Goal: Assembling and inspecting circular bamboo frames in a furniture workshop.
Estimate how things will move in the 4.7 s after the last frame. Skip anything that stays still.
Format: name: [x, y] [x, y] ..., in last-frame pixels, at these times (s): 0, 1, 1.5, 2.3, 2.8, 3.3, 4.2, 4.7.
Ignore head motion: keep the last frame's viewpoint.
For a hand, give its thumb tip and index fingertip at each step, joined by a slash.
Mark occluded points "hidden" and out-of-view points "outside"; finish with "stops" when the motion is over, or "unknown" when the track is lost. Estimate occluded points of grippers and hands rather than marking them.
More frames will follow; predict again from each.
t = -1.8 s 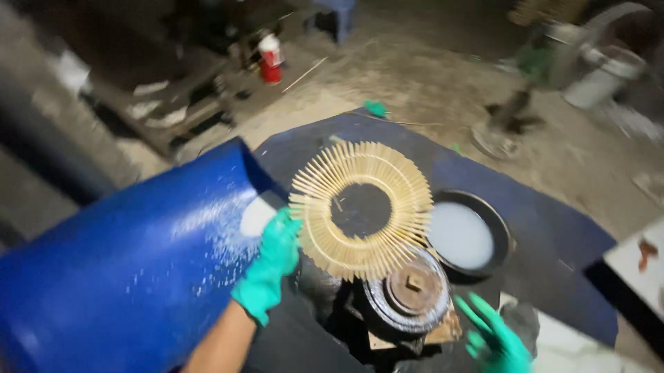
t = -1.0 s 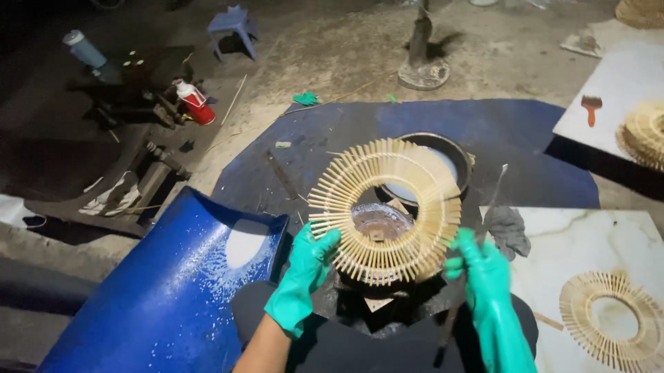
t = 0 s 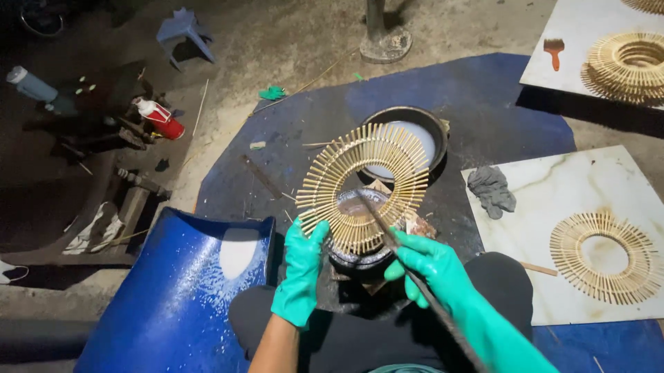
circular bamboo spoke frame: [363, 189] [355, 192] [363, 196] [352, 191] [353, 188] [350, 187] [341, 188] [348, 191]
long flat metal bar: [420, 283] [429, 295] [422, 292] [417, 287] [419, 284] [420, 281] [425, 295] [420, 293]
left hand: [326, 225]/[323, 211] [318, 226]/[312, 214] [323, 225]/[319, 211] [315, 223]/[309, 210] [321, 231]/[313, 213] [315, 225]/[311, 214] [311, 228]/[304, 215] [314, 229]/[309, 218]
right hand: [400, 257]/[386, 240] [398, 256]/[384, 240] [397, 266]/[383, 247] [396, 262]/[381, 243] [397, 250]/[381, 234] [399, 256]/[384, 241] [396, 248]/[384, 232] [390, 262]/[376, 251]

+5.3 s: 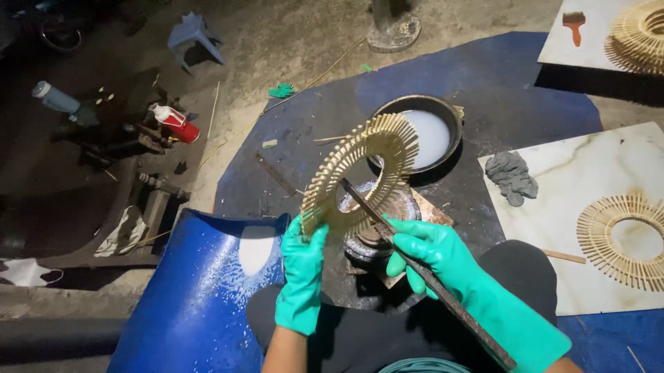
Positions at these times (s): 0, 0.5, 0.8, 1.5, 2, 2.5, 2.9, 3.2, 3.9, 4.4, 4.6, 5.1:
circular bamboo spoke frame: [359, 177] [361, 174] [345, 181] [351, 181] [347, 184] [360, 185] [343, 179] [346, 179] [329, 180] [357, 205] [358, 203] [365, 211]
long flat metal bar: [426, 274] [424, 284] [424, 270] [420, 278] [428, 286] [432, 279] [415, 267] [421, 270] [482, 214] [422, 209] [418, 202] [418, 201]
left hand: [327, 227]/[319, 210] [321, 224]/[310, 206] [318, 227]/[307, 212] [323, 226]/[312, 209] [315, 224]/[308, 214] [320, 224]/[312, 210] [313, 226]/[304, 215] [313, 228]/[304, 215] [301, 227]/[292, 213] [336, 252]/[334, 222] [327, 229]/[309, 208] [333, 235]/[326, 224]
right hand: [402, 239]/[387, 225] [395, 248]/[381, 238] [400, 238]/[385, 226] [393, 246]/[376, 231] [392, 248]/[379, 241] [401, 251]/[385, 243] [395, 239]/[382, 229] [397, 238]/[385, 227] [469, 177]/[453, 181] [401, 200]/[406, 201] stops

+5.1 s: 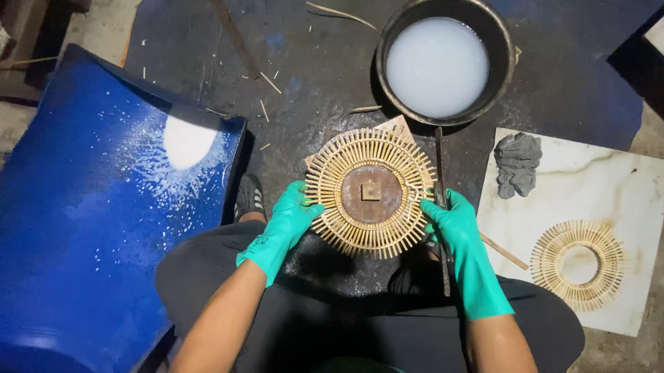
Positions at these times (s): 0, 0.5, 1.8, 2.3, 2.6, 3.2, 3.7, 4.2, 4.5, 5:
circular bamboo spoke frame: [370, 194] [362, 197] [350, 199] [352, 199] [351, 197] [356, 200] [353, 196] stops
long flat metal bar: [442, 211] [434, 215] [425, 291] [444, 303] [453, 312] [447, 295] [445, 301] [425, 306] [427, 310] [431, 310]
round metal turntable mould: [370, 194] [370, 194] [350, 193] [349, 192] [349, 190] [350, 192] [349, 188] stops
left hand: [321, 208]/[314, 188] [374, 223]/[376, 174] [355, 223]/[346, 180] [353, 219]/[348, 176] [349, 215]/[352, 173] [351, 222]/[360, 182] [354, 221]/[359, 178] [367, 212]/[348, 169] [367, 213]/[349, 170] [359, 212]/[356, 173]
right hand: [422, 202]/[427, 198] [416, 201]/[422, 195] [434, 264]/[423, 248] [452, 271]/[442, 257] [459, 272]/[444, 261] [447, 266]/[432, 256] [445, 269]/[434, 255] [424, 278]/[413, 280] [435, 273]/[421, 272] [434, 275]/[417, 282]

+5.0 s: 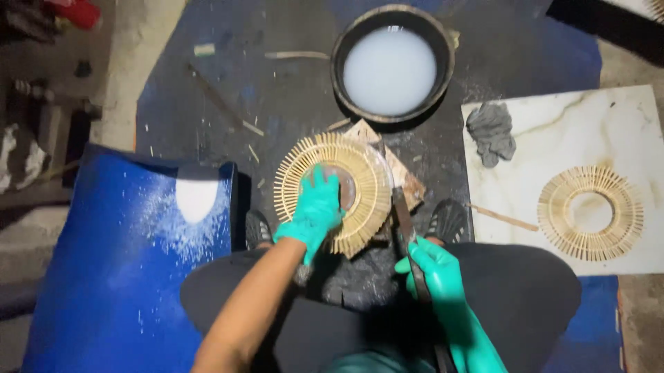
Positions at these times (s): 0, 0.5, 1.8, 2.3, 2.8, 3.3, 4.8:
long flat metal bar: [420, 278] [413, 277] [416, 264] [411, 264] [412, 266] [421, 271] [404, 266]
left hand: [344, 209]/[331, 175] [344, 211]/[337, 175] [345, 200]/[321, 166] [347, 207]/[334, 170] [348, 208]/[336, 169] [349, 204]/[343, 168] [357, 183]/[330, 157]
right hand: [415, 244]/[403, 256] [405, 236]/[395, 236] [412, 237]/[405, 230] [405, 234]/[399, 227] [405, 235]/[396, 232] [419, 235]/[411, 229] [401, 235]/[392, 236]

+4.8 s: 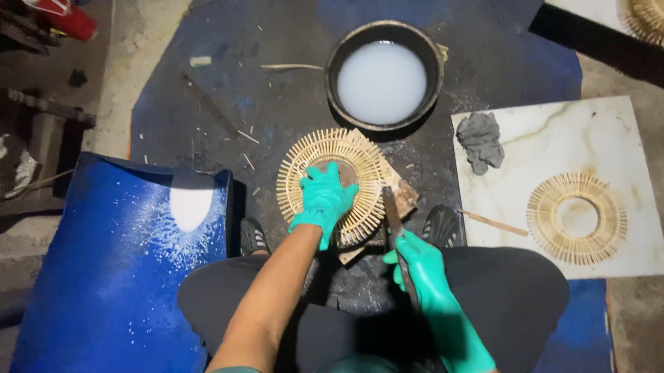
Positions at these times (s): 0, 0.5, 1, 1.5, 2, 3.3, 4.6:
long flat metal bar: [405, 269] [398, 262] [395, 260] [407, 268] [405, 272] [451, 244] [425, 239]
left hand: [357, 189]/[331, 163] [357, 190]/[332, 165] [356, 191]/[331, 166] [355, 195]/[333, 168] [356, 202]/[337, 169] [343, 217]/[332, 173] [340, 206]/[337, 172]
right hand: [401, 239]/[393, 240] [400, 238]/[394, 229] [397, 237]/[388, 237] [407, 238]/[400, 227] [399, 241]/[391, 233] [411, 229]/[401, 213] [386, 225]/[380, 213]

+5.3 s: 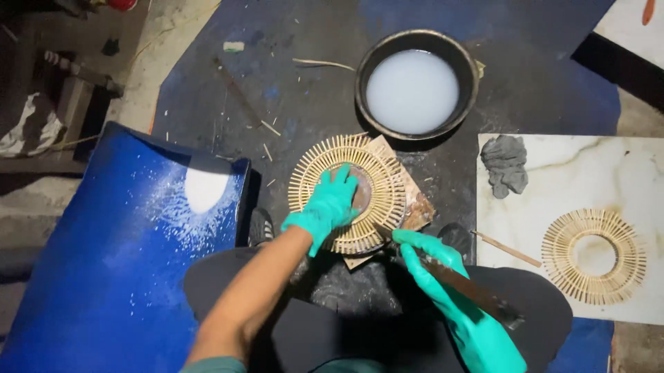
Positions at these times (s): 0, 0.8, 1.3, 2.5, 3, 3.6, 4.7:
circular bamboo spoke frame: [347, 193] [352, 199] [365, 199] [356, 202] [345, 190] [321, 161] [343, 203]
long flat metal bar: [448, 276] [434, 244] [436, 226] hidden [413, 243] stops
round metal turntable mould: [348, 191] [351, 196] [360, 197] [359, 204] [349, 201] stops
left hand: [351, 213]/[357, 180] [353, 216]/[357, 187] [319, 202]/[319, 190] [322, 196]/[325, 184] [338, 236]/[335, 197] [274, 196]/[277, 177] [338, 223]/[318, 183]
right hand: [408, 253]/[400, 237] [430, 240]/[423, 234] [425, 224]/[442, 236] [389, 164]/[402, 163] [431, 151]/[443, 149] [426, 156]/[438, 146] [389, 192]/[403, 196]

